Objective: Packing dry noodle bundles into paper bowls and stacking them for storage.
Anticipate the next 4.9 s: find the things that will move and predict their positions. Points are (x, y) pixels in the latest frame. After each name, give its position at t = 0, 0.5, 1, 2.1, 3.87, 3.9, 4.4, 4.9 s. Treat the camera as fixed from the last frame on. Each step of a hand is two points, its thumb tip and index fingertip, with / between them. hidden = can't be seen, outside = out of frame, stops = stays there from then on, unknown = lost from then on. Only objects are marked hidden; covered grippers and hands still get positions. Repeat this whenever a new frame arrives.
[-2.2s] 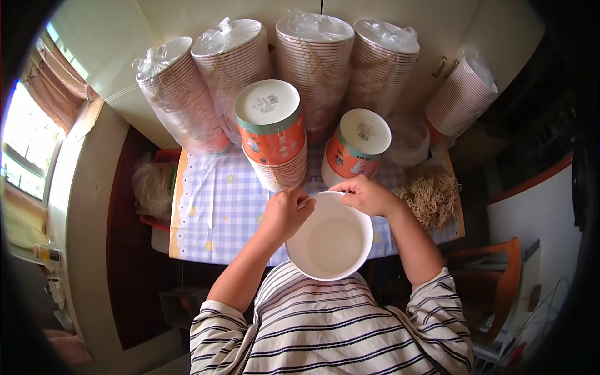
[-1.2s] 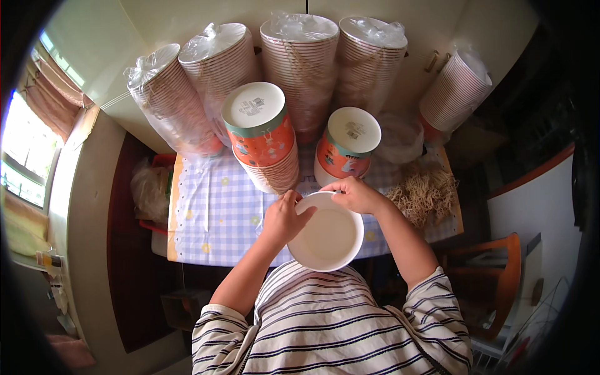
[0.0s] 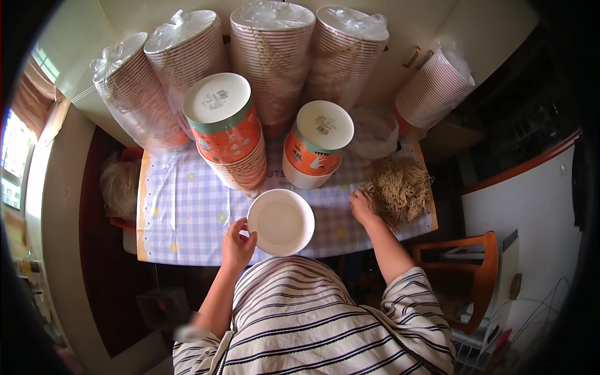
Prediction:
single strand of tan twine: hidden hidden (358, 196) (381, 173) (389, 176) (388, 176) (389, 175) (368, 183)
left hand: (256, 233)/(247, 220) (260, 235)/(253, 221) (258, 237)/(251, 224) (327, 197)/(327, 180) (364, 182)/(366, 185) (361, 182)/(364, 185) (349, 186)/(349, 188) (343, 187)/(341, 192)
right hand: (354, 201)/(353, 199) (353, 200)/(354, 198) (357, 187)/(360, 185) (406, 159)/(406, 157) (412, 173)/(417, 173) (413, 173)/(418, 173) (427, 166)/(433, 167) (403, 181)/(406, 162)

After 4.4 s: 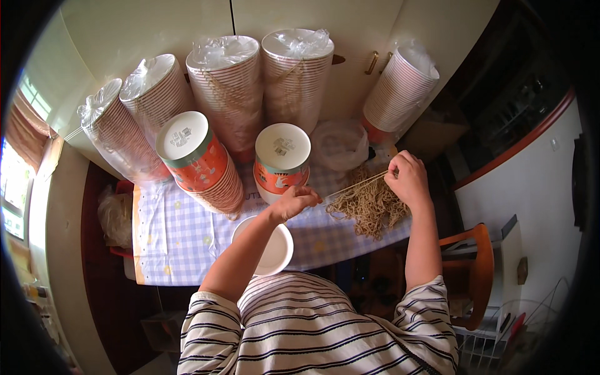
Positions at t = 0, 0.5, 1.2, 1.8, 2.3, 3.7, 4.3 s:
single strand of tan twine: (353, 186) (331, 196) (320, 215) (279, 247) (258, 250) (254, 259) (255, 258)
left hand: (316, 201)/(317, 202) (306, 203)/(305, 208) (292, 219)/(292, 222) (278, 247)/(282, 247) (250, 249)/(262, 252) (252, 261)/(256, 260) (253, 259)/(257, 260)
right hand: (392, 170)/(398, 171) (371, 189)/(373, 169) (348, 210)/(351, 209) (275, 256)/(267, 222) (262, 251)/(261, 246) (259, 261)/(256, 257) (261, 258)/(258, 256)

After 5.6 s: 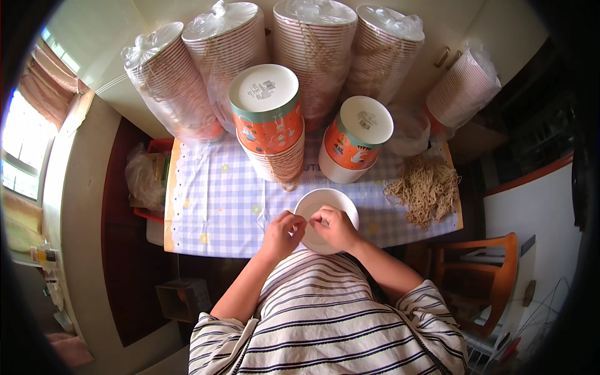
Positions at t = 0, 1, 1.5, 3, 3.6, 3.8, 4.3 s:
single strand of tan twine: (307, 222) (298, 205) (299, 203) (308, 236) stops
left hand: (304, 227)/(303, 221) (290, 207)/(292, 201) (293, 207)/(298, 202) (301, 245)/(303, 246) (306, 241)/(308, 242) (309, 244)/(311, 243) (308, 246)/(310, 229)
right hand: (312, 223)/(313, 220) (305, 206)/(307, 206) (304, 206)/(304, 205) (316, 241)/(312, 239) stops

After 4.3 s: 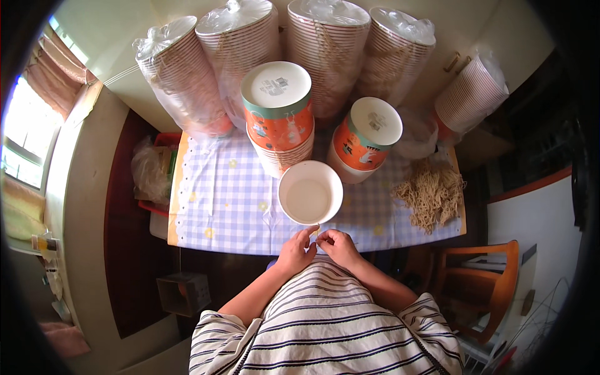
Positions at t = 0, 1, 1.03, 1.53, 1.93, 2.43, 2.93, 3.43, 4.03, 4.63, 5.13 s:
left hand: (313, 245)/(316, 228) (313, 229)/(313, 231) (313, 229)/(312, 232) stops
right hand: (319, 241)/(320, 239) (318, 226)/(318, 225) (317, 226)/(317, 225) (316, 228)/(311, 228) stops

